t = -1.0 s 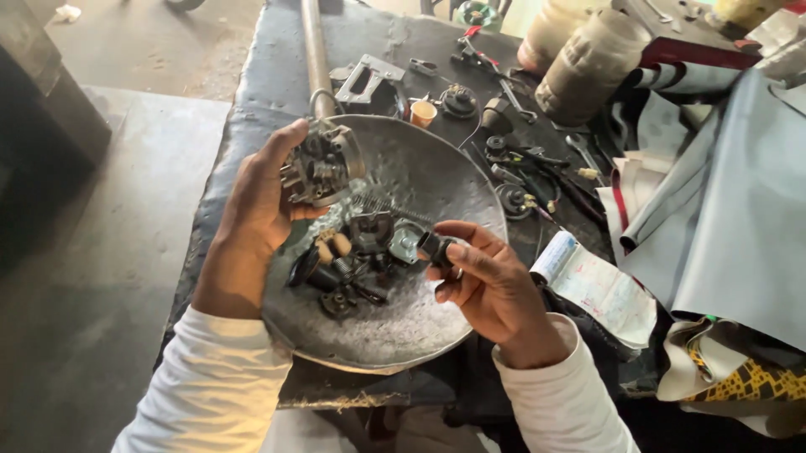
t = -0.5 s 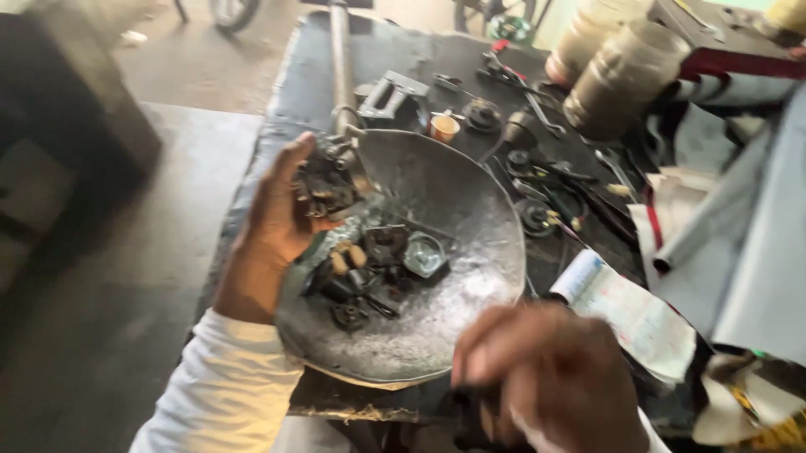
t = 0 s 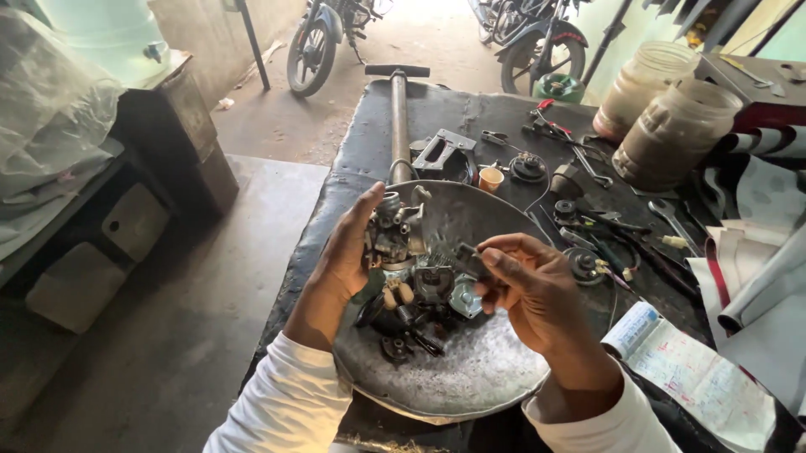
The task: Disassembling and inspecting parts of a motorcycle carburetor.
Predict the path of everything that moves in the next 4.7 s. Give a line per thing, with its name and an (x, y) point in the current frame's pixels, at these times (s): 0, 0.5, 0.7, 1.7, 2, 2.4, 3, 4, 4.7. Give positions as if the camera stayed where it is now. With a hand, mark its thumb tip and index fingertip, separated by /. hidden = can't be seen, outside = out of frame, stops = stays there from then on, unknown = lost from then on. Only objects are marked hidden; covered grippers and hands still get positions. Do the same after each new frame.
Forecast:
metal carburetor body: (395, 234) (409, 238) (412, 239) (394, 244) (406, 249) (428, 284) (449, 263) (394, 221) (396, 221)
small black cylindrical part: (471, 260) (470, 258) (469, 258) (455, 330) (459, 344) stops
dark float bowl cover: (433, 283) (433, 283) (433, 283) (433, 283) (433, 283) hidden hidden (433, 298) (477, 259)
left hand: (376, 187)/(399, 198) (396, 195)/(409, 204) (402, 198)/(408, 207) (373, 192)/(392, 203) (390, 196)/(400, 212) (422, 227)/(433, 234) (421, 229)/(432, 235) (372, 191)/(384, 193) (389, 205)/(384, 194)
right hand: (497, 255)/(487, 249) (490, 260)/(475, 238) (486, 268)/(472, 242) (471, 345)/(454, 315) (463, 336)/(465, 309) (444, 323)/(455, 240) (444, 306)/(475, 243) (460, 286)/(460, 270) (503, 244)/(507, 241)

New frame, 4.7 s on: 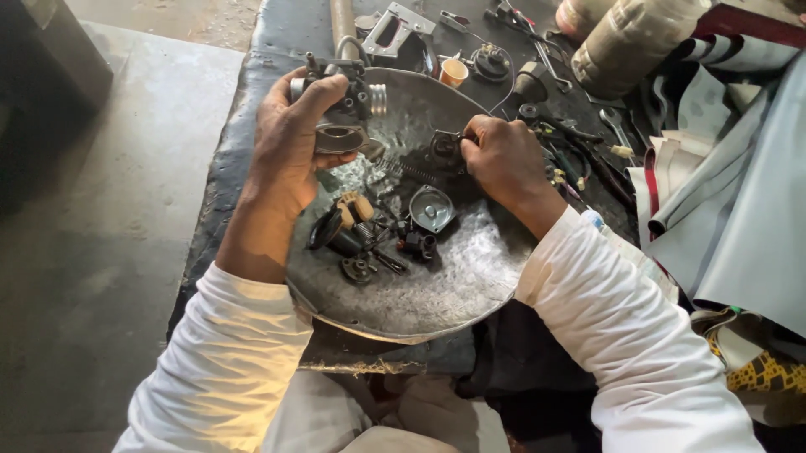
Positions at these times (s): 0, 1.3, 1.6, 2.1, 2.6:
small black cylindrical part: (419, 245) (419, 245) (419, 245) (437, 234) (441, 224)
dark float bowl cover: (446, 151) (414, 170) stops
round silver carburetor cap: (431, 209) (441, 222) (430, 221) (448, 200) (456, 187)
right hand: (461, 140)/(465, 136) (454, 238)/(461, 229) (430, 242)/(437, 228) (448, 248)/(454, 224) (453, 238)/(450, 211)

